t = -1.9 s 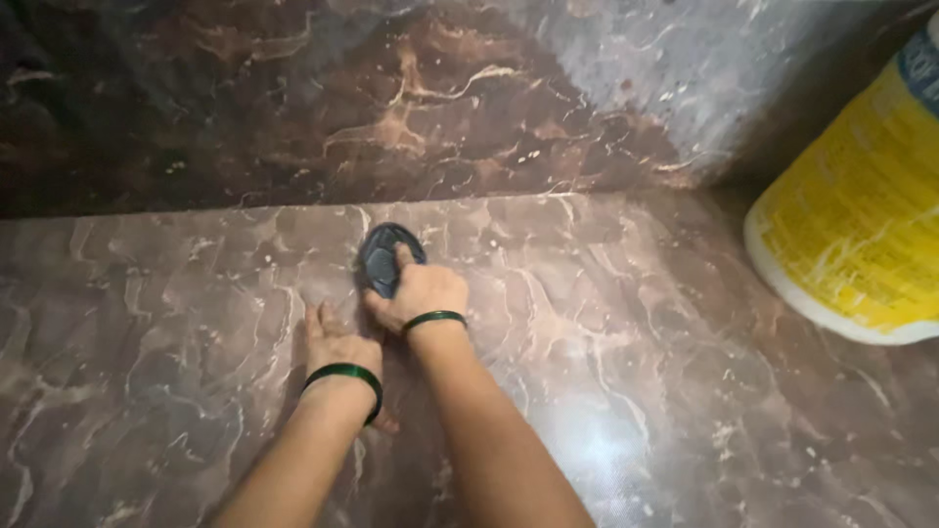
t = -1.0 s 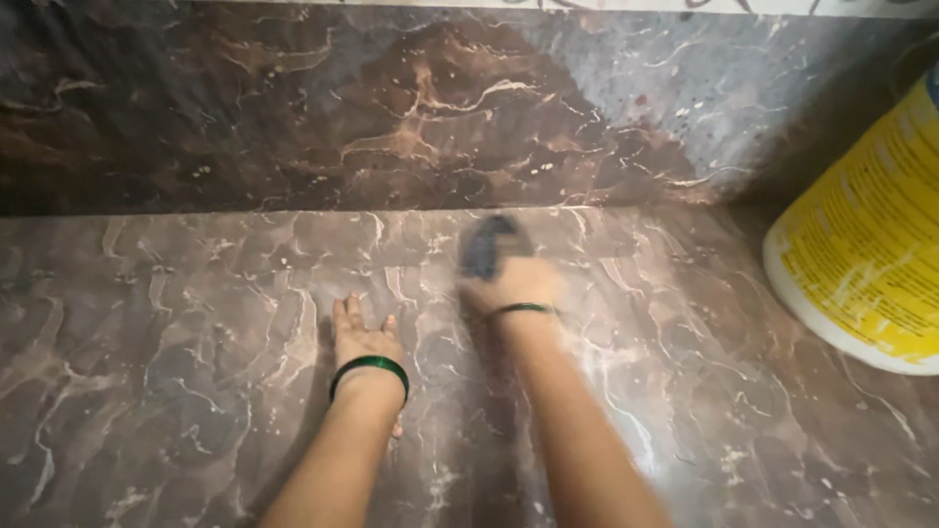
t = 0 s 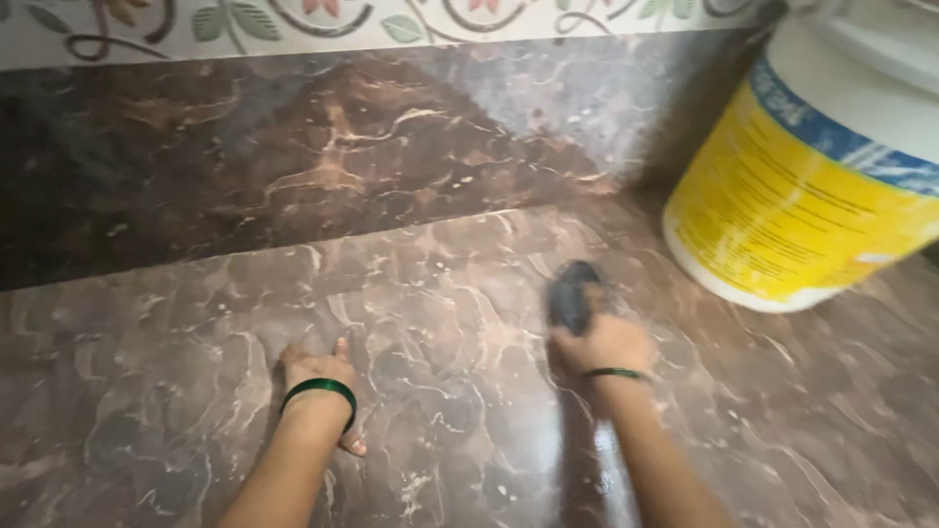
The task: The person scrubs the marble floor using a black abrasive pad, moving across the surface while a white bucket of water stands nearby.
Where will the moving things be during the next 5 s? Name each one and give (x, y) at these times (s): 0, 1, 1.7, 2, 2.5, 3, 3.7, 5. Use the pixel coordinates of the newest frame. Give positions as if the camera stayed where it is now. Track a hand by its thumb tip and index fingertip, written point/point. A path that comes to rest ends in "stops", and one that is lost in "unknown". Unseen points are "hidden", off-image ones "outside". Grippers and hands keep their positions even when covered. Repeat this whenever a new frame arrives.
black oval scrubbing pad: (575, 299) (684, 390) outside (790, 519) outside outside (655, 469) outside
left hand: (340, 409)/(335, 332) (340, 444)/(330, 331) (353, 458)/(340, 336) (540, 393)/(514, 331) (716, 502)/(699, 393) (673, 470)/(640, 370) (596, 408)/(597, 367) (645, 428)/(655, 375)
right hand: (553, 331)/(589, 314) (652, 412)/(706, 384) outside outside/(809, 512) (611, 486)/(649, 459) outside (630, 513)/(665, 479) outside

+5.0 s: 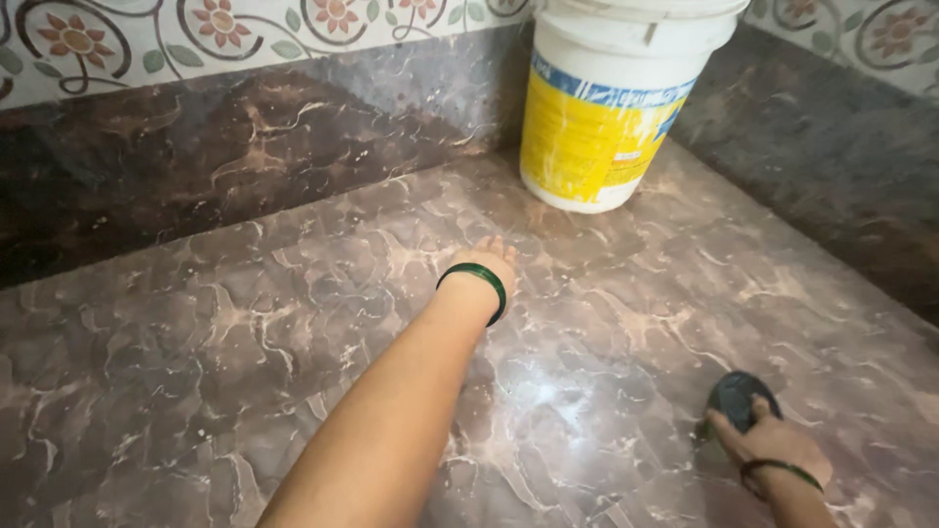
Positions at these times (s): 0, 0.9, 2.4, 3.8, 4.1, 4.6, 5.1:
black oval scrubbing pad: (741, 406) (549, 298) (523, 230) (595, 312) (781, 379) (584, 336) (679, 372)
left hand: (497, 278)/(505, 247) (508, 289)/(514, 267) (504, 240)/(513, 213) (505, 288)/(511, 267) (526, 292)/(530, 269) (550, 320)/(553, 289) (546, 264)/(550, 235)
right hand: (709, 415)/(759, 395) (530, 323)/(563, 292) (502, 251)/(530, 225) (570, 335)/(606, 322) (738, 385)/(800, 373) (562, 363)/(595, 325) (648, 392)/(694, 363)

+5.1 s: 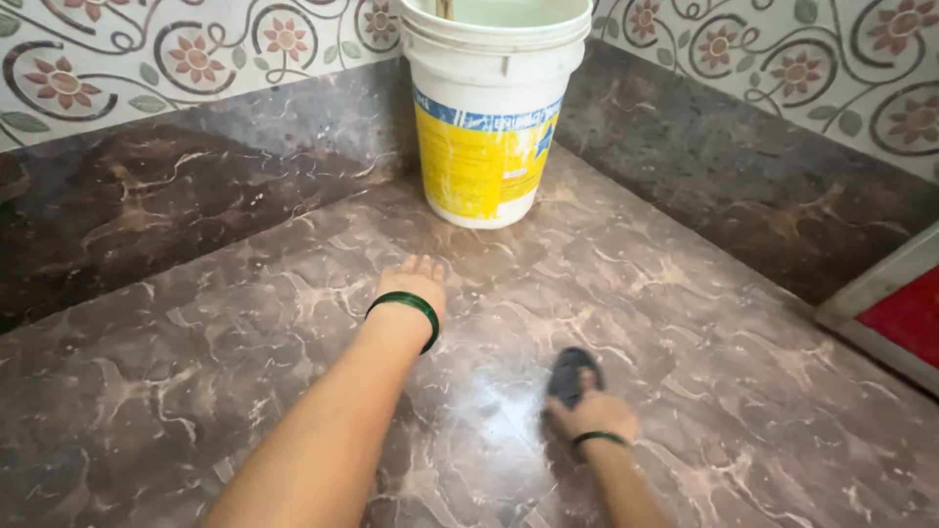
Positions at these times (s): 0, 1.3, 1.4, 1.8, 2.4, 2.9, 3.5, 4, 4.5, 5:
black oval scrubbing pad: (574, 380) hidden hidden (676, 326) (584, 286) (722, 302) (490, 239) (695, 263) (536, 263) (681, 333)
left hand: (433, 296)/(438, 266) (469, 280)/(474, 255) (473, 285)/(479, 261) (454, 283)/(460, 261) (474, 304)/(465, 255) (484, 323)/(463, 258) (483, 325)/(459, 265) (488, 327)/(465, 261) (491, 327)/(465, 265) (415, 313)/(408, 267)
right hand: (548, 404)/(588, 369) (409, 405)/(420, 396) (428, 378)/(443, 374) (651, 339)/(691, 343) (560, 305)/(597, 281) (697, 312)/(746, 297) (471, 261)/(500, 233) (667, 276)/(714, 263) (516, 287)/(545, 256) (645, 345)/(688, 320)

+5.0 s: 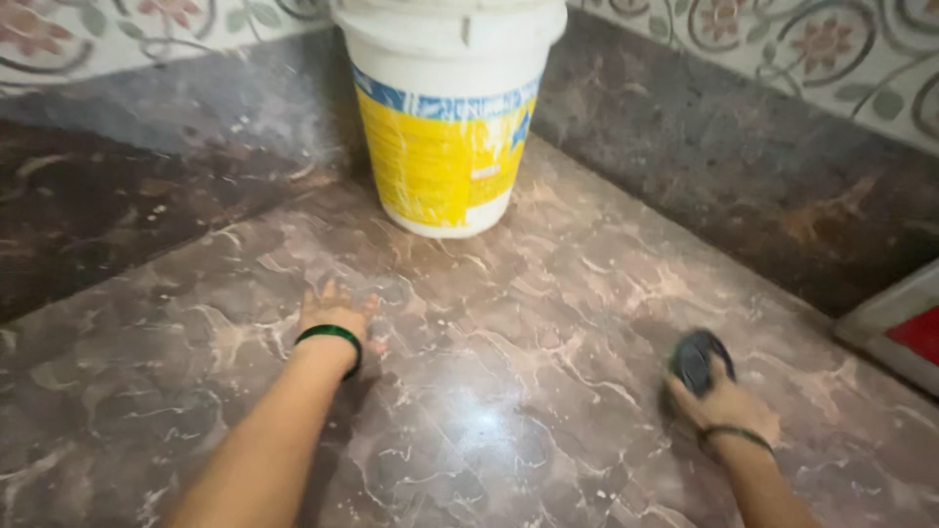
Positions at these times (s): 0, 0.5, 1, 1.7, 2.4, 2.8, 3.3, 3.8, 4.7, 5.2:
black oval scrubbing pad: (700, 365) (513, 428) (604, 375) (637, 392) (390, 400) (476, 401) (490, 416) (313, 417) (445, 323) (481, 343)
left hand: (385, 354)/(375, 295) (312, 323)/(304, 264) (339, 314)/(327, 259) (360, 337)/(362, 291) (330, 323)/(331, 278) (312, 331)/(311, 284) (277, 324)/(286, 295) (257, 271)/(256, 225) (323, 341)/(338, 312) (326, 320)/(334, 300)
right hand: (659, 381)/(706, 347) (498, 467)/(523, 404) (573, 401)/(621, 356) (602, 414)/(655, 377) (372, 444)/(409, 377) (452, 438)/(489, 377) (458, 460)/(495, 396) (316, 471)/(325, 393) (430, 360)/(461, 303) (459, 380)/(497, 326)

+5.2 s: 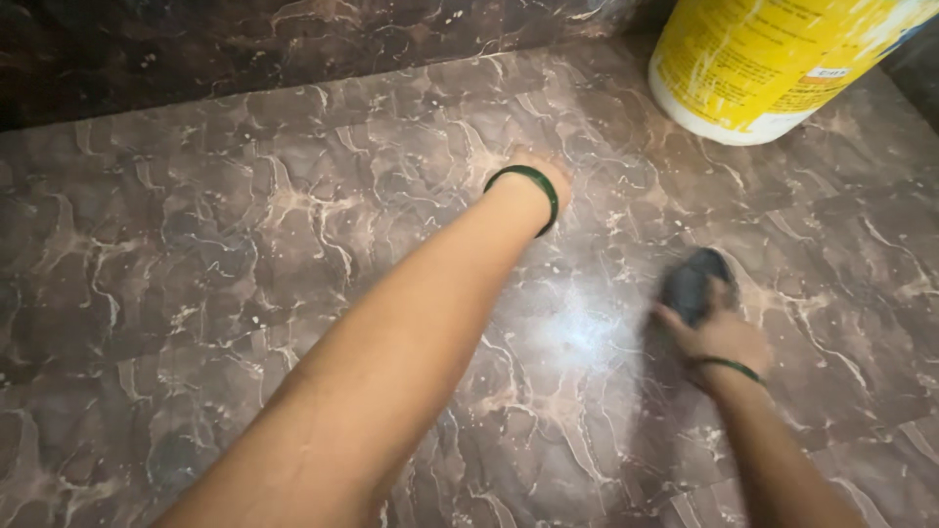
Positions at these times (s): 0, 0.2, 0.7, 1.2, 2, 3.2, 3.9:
black oval scrubbing pad: (697, 289) (526, 279) (789, 304) (639, 243) (787, 304) (507, 270) (695, 303)
left hand: (552, 198)/(561, 180) (553, 193)/(561, 178) (501, 185)/(507, 169) (506, 199)/(512, 179) (501, 210)/(511, 183) (496, 208)/(500, 183) (500, 212)/(503, 190)
right hand: (658, 315)/(721, 278) (499, 310)/(534, 257) (750, 327)/(800, 304) (602, 272)/(652, 260) (747, 325)/(811, 306) (487, 310)/(525, 248) (654, 327)/(725, 295)

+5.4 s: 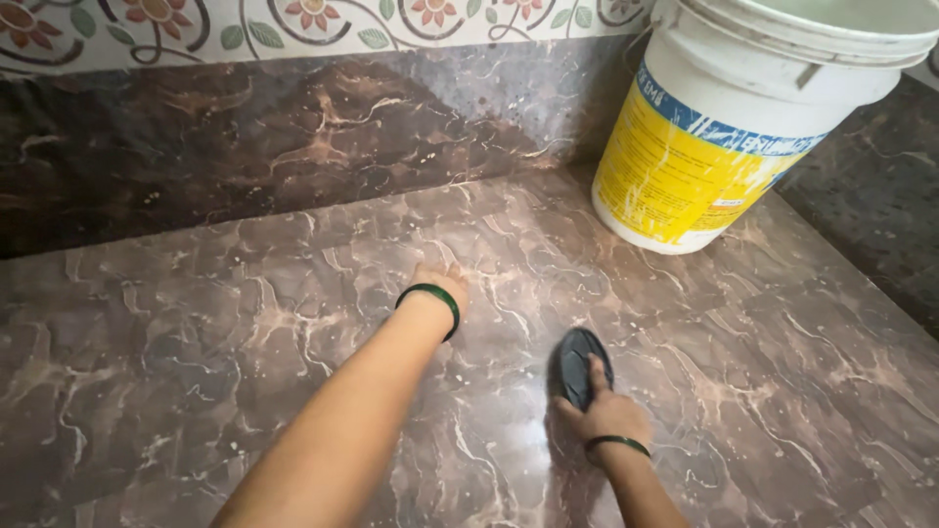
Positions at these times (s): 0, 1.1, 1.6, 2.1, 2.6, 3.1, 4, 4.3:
black oval scrubbing pad: (582, 368) (613, 338) (687, 346) (646, 346) (541, 334) (760, 375) (596, 322) (623, 304)
left hand: (455, 299)/(460, 281) (460, 279)/(465, 263) (452, 383)/(450, 347) (478, 428)/(462, 375) (500, 387)/(474, 335) (535, 407)/(502, 340) (522, 430)/(505, 340) (528, 435)/(507, 332)
right hand: (555, 402)/(597, 354) (590, 365)/(632, 323) (665, 374)/(707, 331) (622, 376)/(655, 329) (534, 375)/(548, 318) (725, 400)/(775, 367) (577, 352)/(610, 305) (612, 336)/(643, 305)

